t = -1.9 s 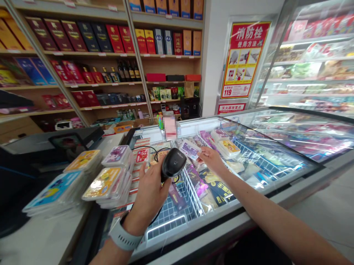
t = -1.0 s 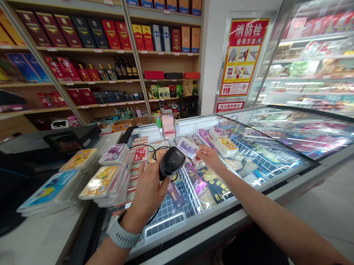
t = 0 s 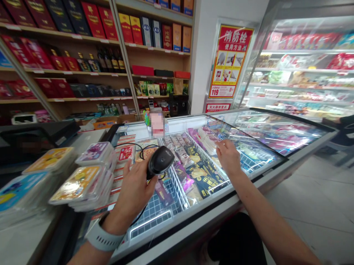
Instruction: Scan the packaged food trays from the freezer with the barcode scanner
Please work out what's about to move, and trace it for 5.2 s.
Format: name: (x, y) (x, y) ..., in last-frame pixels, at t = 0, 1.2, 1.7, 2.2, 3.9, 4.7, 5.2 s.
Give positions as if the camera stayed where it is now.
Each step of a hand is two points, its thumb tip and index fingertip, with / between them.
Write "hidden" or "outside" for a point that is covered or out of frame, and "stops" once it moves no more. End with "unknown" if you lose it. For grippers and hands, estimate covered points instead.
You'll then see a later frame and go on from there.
purple-label food tray: (219, 144) (212, 140) stops
red-label food tray: (126, 153) (126, 153) hidden hidden hidden (177, 146) (176, 145)

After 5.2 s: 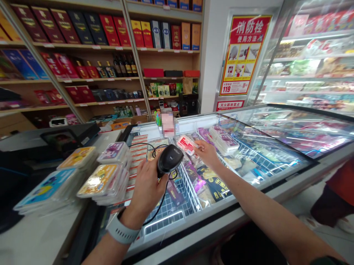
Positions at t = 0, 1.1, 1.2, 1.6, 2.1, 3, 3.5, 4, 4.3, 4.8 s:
black barcode scanner: (170, 160) (170, 160) (172, 161) (171, 160) (172, 160) (170, 159) (169, 157) (195, 188) (193, 185) (184, 171)
red-label food tray: (187, 145) (186, 144) (187, 144) (187, 144) (199, 140) (203, 137) stops
yellow-label food tray: (99, 180) (99, 180) (99, 180) (99, 180) (99, 180) (99, 180) (99, 180) (99, 180) (109, 168) (131, 155)
stack of clear food trays: (108, 194) (108, 194) (108, 194) (108, 194) (108, 194) (108, 194) (108, 194) (108, 194) (116, 183) (133, 170)
purple-topped stack of food trays: (113, 152) (113, 152) (113, 152) (113, 152) (113, 152) (113, 152) (113, 152) (113, 152) (113, 152) (120, 142)
left hand: (165, 171)/(163, 154) (167, 173)/(165, 155) (167, 173)/(165, 155) (166, 173)/(164, 156) (167, 173)/(165, 154) (165, 172)/(163, 154) (164, 175)/(161, 151) (179, 204)/(190, 172) (178, 202)/(189, 169) (174, 189)/(178, 159)
right hand: (193, 149)/(193, 145) (192, 148)/(193, 144) (192, 148)/(193, 144) (192, 148)/(192, 145) (205, 145)/(202, 141) (203, 146)/(204, 143) (171, 158)/(169, 155) (115, 208)/(92, 211) (122, 193)/(110, 194) (140, 177)/(131, 157)

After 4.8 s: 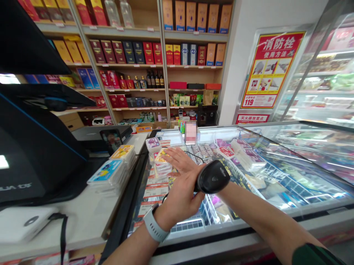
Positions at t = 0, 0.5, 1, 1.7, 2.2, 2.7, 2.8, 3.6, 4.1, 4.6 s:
black barcode scanner: (212, 177) (206, 172) (188, 160) (191, 163) (194, 165) stops
yellow-label food tray: (163, 156) (185, 159) (205, 158) (210, 155) (210, 155) (210, 154) (210, 155) (210, 155) (219, 150) (226, 151)
left hand: (202, 192)/(207, 165) (199, 185)/(203, 163) (187, 169)/(185, 157) (190, 172)/(186, 159) (193, 174)/(191, 160) stops
right hand: (167, 176)/(161, 158) (182, 159)/(177, 156) (214, 164)/(214, 161) (214, 163)/(215, 163) (214, 163)/(216, 163) (213, 163)/(215, 163) (213, 162)/(216, 163) (213, 163)/(217, 164) (225, 155)/(226, 154) (236, 156)/(232, 155)

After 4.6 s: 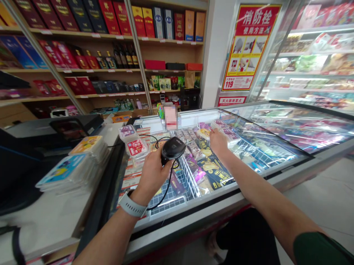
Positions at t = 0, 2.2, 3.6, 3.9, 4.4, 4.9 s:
red-label food tray: (136, 148) (172, 138) (192, 131) (191, 130) (190, 131) (207, 127)
right hand: (214, 137)/(211, 136) (173, 141)/(172, 141) (198, 135)/(198, 135) (197, 136)/(197, 135) (197, 136)/(196, 135) (210, 131)/(209, 127)

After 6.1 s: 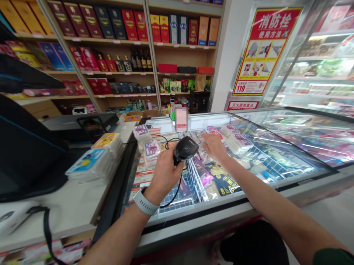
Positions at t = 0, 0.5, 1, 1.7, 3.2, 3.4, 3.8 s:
purple-label food tray: (152, 148) (159, 146) (167, 145) (200, 138) stops

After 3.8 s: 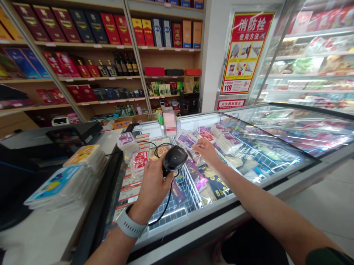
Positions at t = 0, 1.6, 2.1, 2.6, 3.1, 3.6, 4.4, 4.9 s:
purple-label food tray: (186, 141) (206, 134) stops
red-label food tray: (140, 160) (140, 160) (153, 155) (165, 151) (187, 145) stops

